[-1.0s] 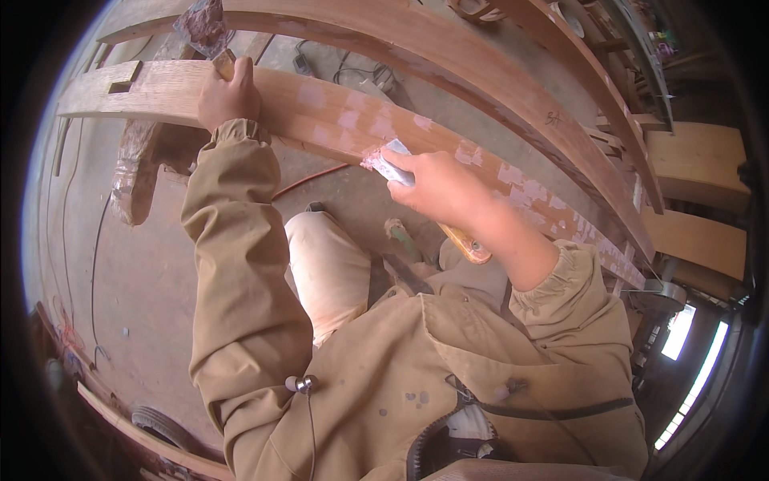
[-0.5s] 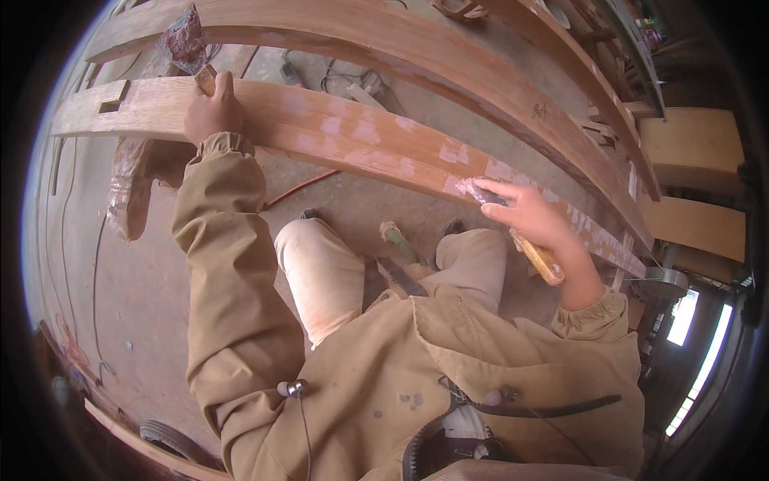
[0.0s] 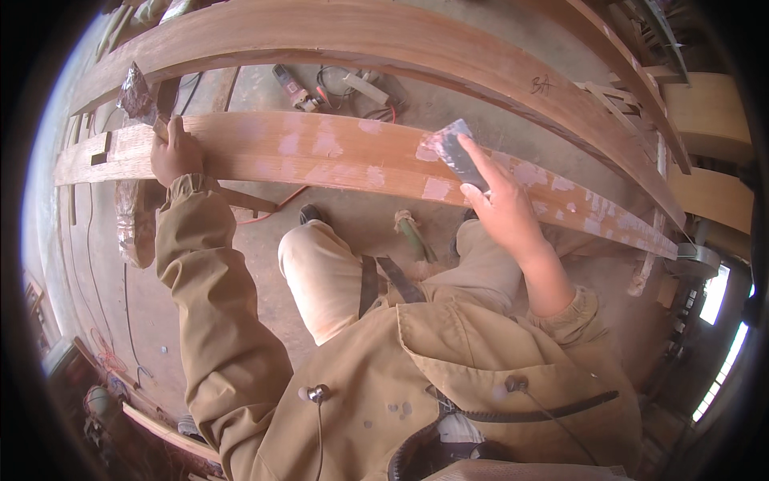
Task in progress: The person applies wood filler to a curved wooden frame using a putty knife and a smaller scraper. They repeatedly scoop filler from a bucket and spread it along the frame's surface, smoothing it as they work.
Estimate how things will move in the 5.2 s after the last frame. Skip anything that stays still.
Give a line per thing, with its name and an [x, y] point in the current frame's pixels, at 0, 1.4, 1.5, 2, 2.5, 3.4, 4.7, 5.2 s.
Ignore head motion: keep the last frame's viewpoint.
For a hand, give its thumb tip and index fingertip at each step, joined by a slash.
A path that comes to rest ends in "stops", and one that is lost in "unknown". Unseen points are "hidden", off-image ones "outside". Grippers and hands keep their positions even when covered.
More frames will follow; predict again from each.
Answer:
shiny putty knife with yellow handle: [463, 162] [395, 141] [410, 142] [278, 118] [324, 149] [250, 136] [243, 139] [225, 153]
wide filler-covered scraper with wooden handle: [142, 100] [148, 97] [146, 96] [153, 100] [139, 159] [191, 327] [99, 236] [98, 236]
left hand: [180, 129]/[178, 119] [193, 114]/[185, 122] [192, 122]/[185, 118] [192, 111]/[190, 119] [176, 180]/[180, 174] [222, 333]/[223, 330] [122, 221]/[129, 227] [122, 221]/[129, 225]
right hand: [463, 189]/[463, 138] [410, 151]/[399, 140] [420, 148]/[409, 134] [279, 141]/[278, 103] [316, 175]/[323, 136] [258, 153]/[249, 135] [250, 149]/[239, 136] [240, 162]/[227, 154]

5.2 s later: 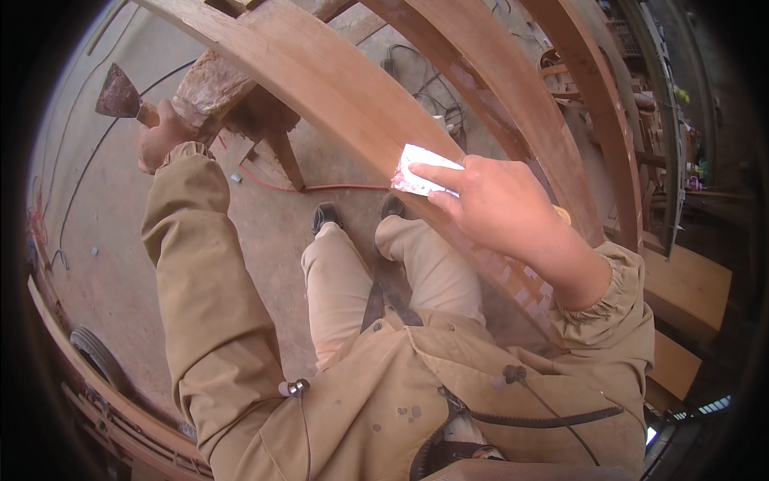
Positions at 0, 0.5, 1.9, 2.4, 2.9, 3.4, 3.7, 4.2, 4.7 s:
shiny putty knife with yellow handle: [427, 174] [456, 191] [465, 129] [455, 118] [457, 135] [470, 144] [396, 118] [401, 113] [403, 127]
wide filler-covered scraper with wooden handle: [124, 97] [125, 96] [124, 98] [122, 99] [124, 98] [120, 105] [116, 118] [125, 116] [128, 118]
left hand: [167, 103]/[167, 114] [168, 101]/[167, 113] [165, 102]/[162, 116] [163, 105]/[161, 118] [165, 104]/[160, 117] [157, 111]/[152, 125] [159, 124]/[155, 137] [167, 123]/[166, 135] [172, 127]/[168, 137]
right hand: [445, 201]/[425, 175] [472, 212]/[458, 181] [467, 151]/[464, 122] [467, 143]/[458, 117] [475, 155]/[462, 135] [476, 170]/[468, 133] [413, 149]/[399, 113] [409, 144]/[397, 111] [413, 157]/[400, 124]

